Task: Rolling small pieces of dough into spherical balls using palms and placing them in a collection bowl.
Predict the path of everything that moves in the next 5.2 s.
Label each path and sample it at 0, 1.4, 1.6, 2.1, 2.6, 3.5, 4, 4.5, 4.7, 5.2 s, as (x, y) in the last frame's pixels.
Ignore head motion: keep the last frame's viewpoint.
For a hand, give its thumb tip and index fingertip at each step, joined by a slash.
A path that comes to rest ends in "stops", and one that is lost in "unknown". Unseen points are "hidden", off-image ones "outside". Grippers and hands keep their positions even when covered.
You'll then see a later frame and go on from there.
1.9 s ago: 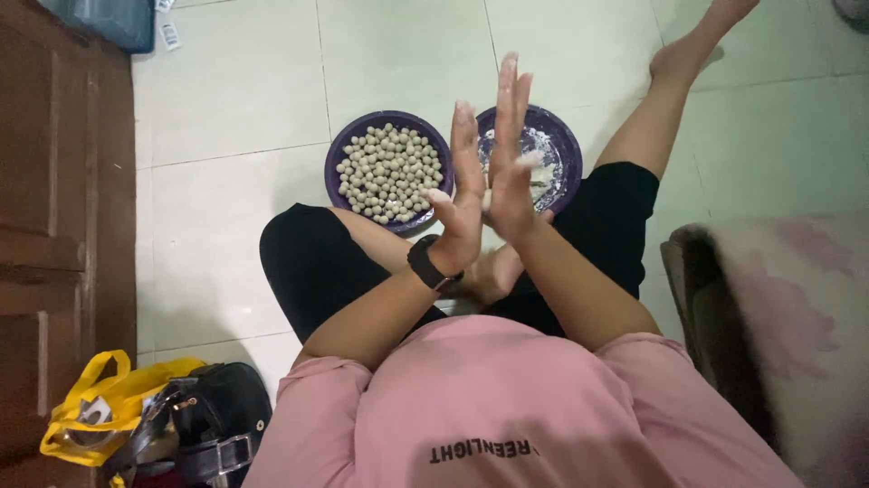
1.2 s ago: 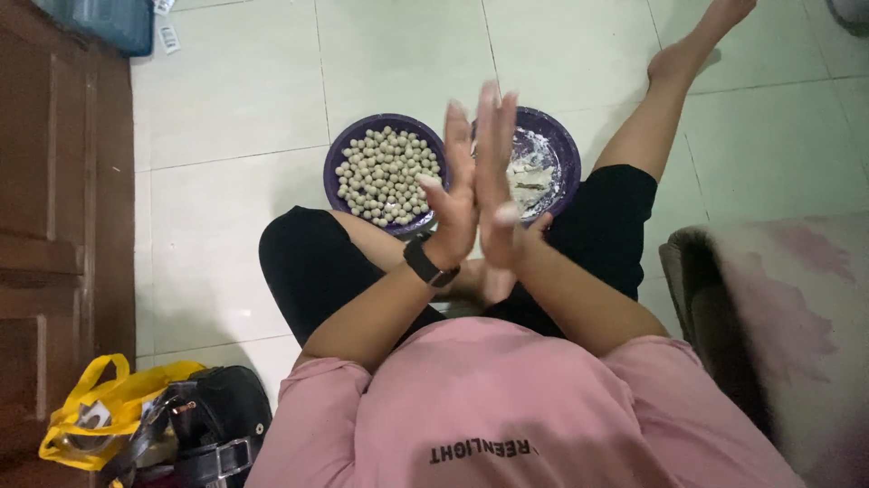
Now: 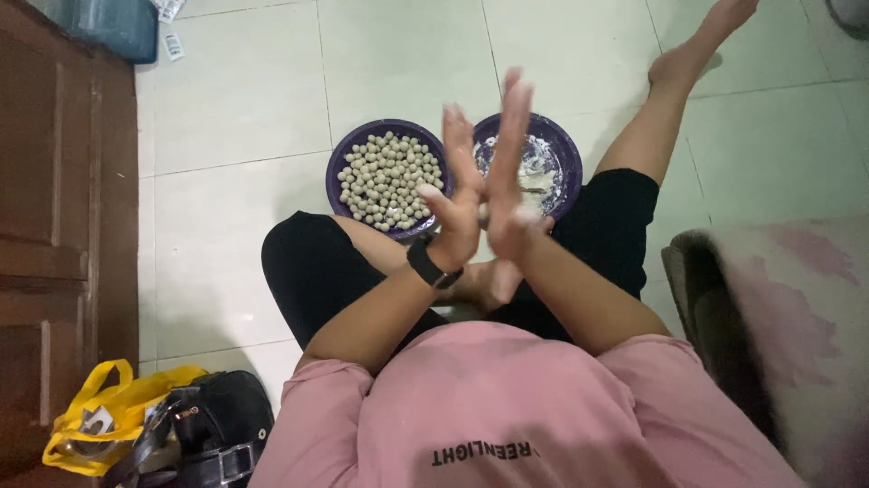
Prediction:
small pale dough ball: (483, 213) (481, 197) (475, 200) (474, 198) (478, 200) (484, 197) (459, 211) (478, 198) (471, 208) (468, 209)
left hand: (424, 193)/(448, 110) (424, 209)/(435, 111) (407, 197)/(417, 100) (416, 194)/(431, 102) (415, 195)/(430, 109) (412, 197)/(431, 113) (386, 202)/(405, 108) (415, 203)/(435, 116) (407, 198)/(423, 111) (414, 197)/(437, 128)
right hand: (527, 216)/(515, 104) (513, 133)/(503, 69) (500, 165)/(492, 99) (489, 191)/(477, 113) (501, 180)/(489, 104) (512, 188)/(501, 102) (483, 209)/(463, 120) (497, 204)/(471, 113) (493, 220)/(467, 132) (505, 206)/(489, 106)

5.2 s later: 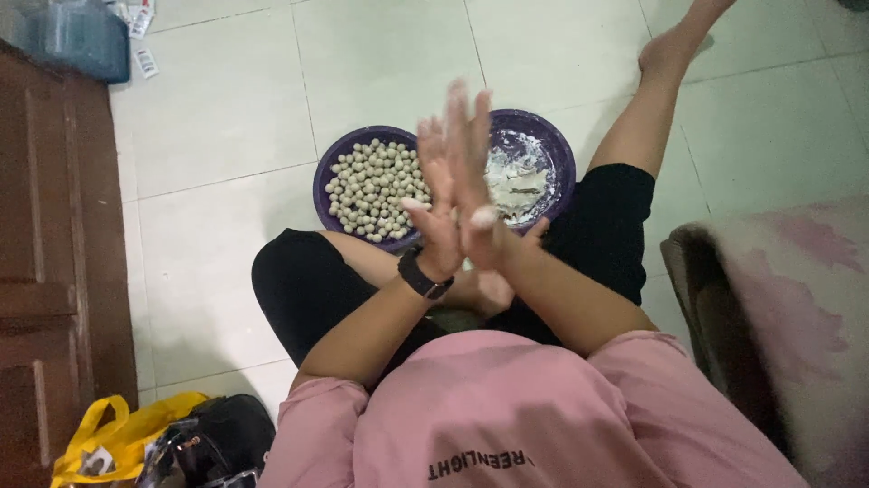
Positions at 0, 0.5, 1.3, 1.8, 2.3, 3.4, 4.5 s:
small pale dough ball: (455, 213) (466, 211) (448, 198) (446, 207) (431, 184) (389, 149) hidden
left hand: (400, 203)/(420, 128) (390, 217)/(416, 125) (382, 196)/(416, 111) (368, 206)/(413, 119) (373, 187)/(408, 109) (345, 147)/(378, 122) (487, 151)/(484, 128)
right hand: (491, 211)/(468, 106) (493, 191)/(472, 109) (462, 230)/(431, 127) (455, 230)/(414, 124) (452, 186)/(422, 116) (396, 97)/(388, 77) (562, 137)/(558, 128)

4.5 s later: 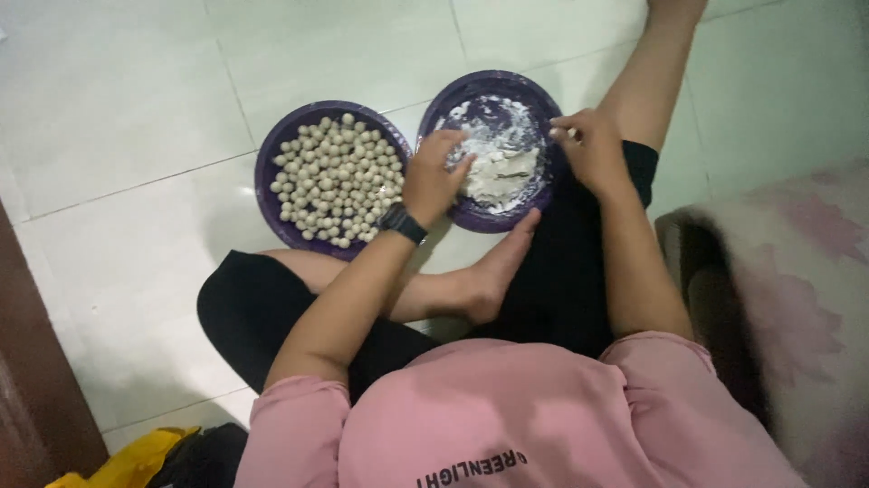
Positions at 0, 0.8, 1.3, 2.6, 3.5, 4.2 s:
left hand: (476, 157)/(471, 131) (503, 166)/(501, 167) (499, 170)/(499, 179) (502, 190)/(493, 181) (468, 195)/(476, 161) (480, 203)/(473, 154)
right hand: (557, 134)/(553, 123) (523, 177)/(526, 173) (516, 176)/(516, 171) (515, 193)/(523, 161) (469, 256)/(470, 244) (508, 210)/(500, 136)

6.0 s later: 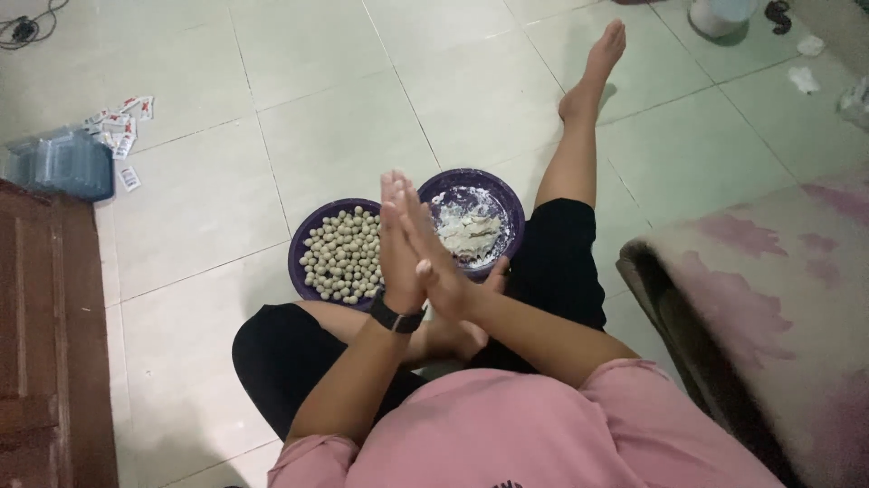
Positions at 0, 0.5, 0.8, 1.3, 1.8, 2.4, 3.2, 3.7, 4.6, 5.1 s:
small pale dough ball: hidden (424, 249) (418, 258) (421, 254) (419, 258) (419, 260) (420, 262) (420, 263) (430, 266) (420, 276)
left hand: (412, 216)/(387, 185) (372, 214)/(347, 159) (374, 255)/(346, 181) (378, 263)/(360, 191) (375, 262)/(363, 192) (367, 262)/(366, 187) (362, 248)/(353, 183) (368, 258)/(374, 191) (370, 268)/(372, 198) (360, 267)/(358, 195)
right hand: (452, 194)/(443, 140) (441, 221)/(416, 157) (439, 236)/(419, 170) (452, 253)/(413, 171) (440, 237)/(423, 165) (442, 240)/(417, 165) (439, 270)/(403, 182) (441, 237)/(416, 157) (450, 251)/(427, 170) (436, 284)/(408, 197)

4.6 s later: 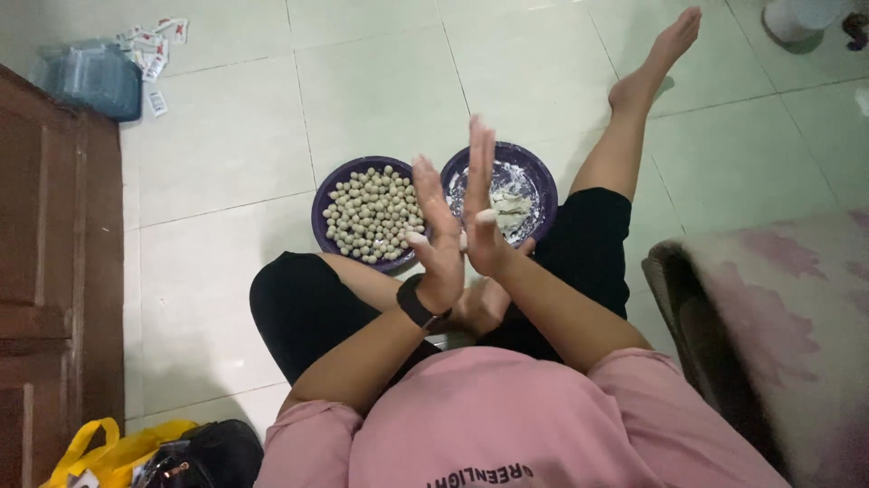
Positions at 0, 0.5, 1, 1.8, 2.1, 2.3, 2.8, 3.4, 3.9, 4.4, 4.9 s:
small pale dough ball: (463, 241) (451, 250) (457, 242) (454, 230) (445, 237) (446, 235) (447, 233) (436, 227) (432, 228) (428, 229) (423, 240)
left hand: (400, 235)/(408, 163) (390, 232)/(395, 157) (396, 233)/(411, 167) (386, 233)/(401, 155) (381, 225)/(394, 152) (380, 223)/(396, 149) (378, 223)/(399, 153) (374, 231)/(390, 153) (370, 216)/(378, 152) (379, 224)/(388, 158) (359, 238)/(366, 154)
right hand: (489, 228)/(476, 139) (470, 260)/(452, 166) (475, 242)/(447, 152) (480, 216)/(451, 131) (466, 232)/(438, 153) (466, 235)/(438, 154) (418, 205)/(426, 151) (433, 248)/(415, 141) (440, 248)/(406, 181) (444, 216)/(414, 131) (425, 255)/(423, 163)

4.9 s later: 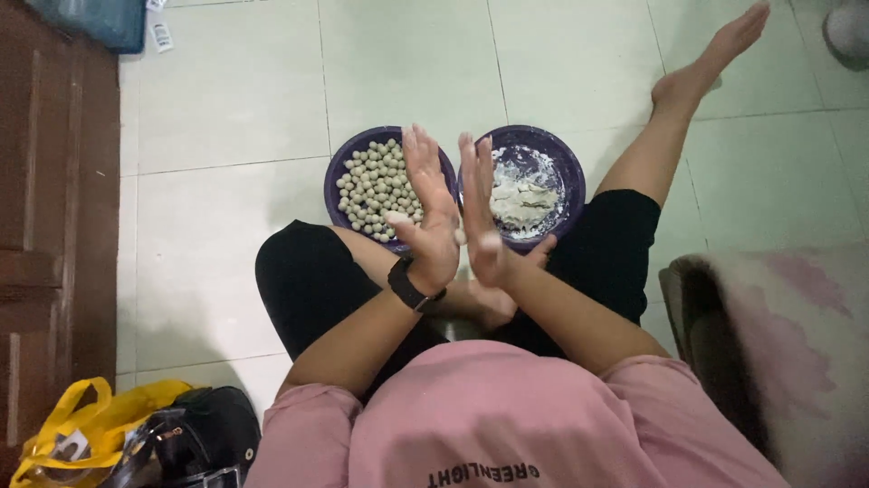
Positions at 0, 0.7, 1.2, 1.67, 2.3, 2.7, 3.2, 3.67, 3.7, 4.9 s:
small pale dough ball: (460, 236) (454, 231) (451, 207) (429, 177) (405, 141) (399, 137) hidden hidden hidden hidden
left hand: (393, 226)/(407, 131) (390, 225)/(410, 133) (377, 202)/(400, 122) (363, 168)/(384, 103) (348, 121)/(375, 89) (344, 119)/(376, 91) (342, 121)/(371, 96) (388, 108)/(376, 94) (396, 109)/(383, 94) (522, 204)/(516, 208)
right hand: (462, 253)/(470, 151) (508, 244)/(464, 125) (489, 169)/(459, 96) (449, 141)/(432, 96) (413, 100)/(405, 79) (401, 92)/(393, 77) (407, 89)/(405, 76) (541, 100)/(540, 97) (555, 106)/(555, 103) (535, 211)/(537, 208)

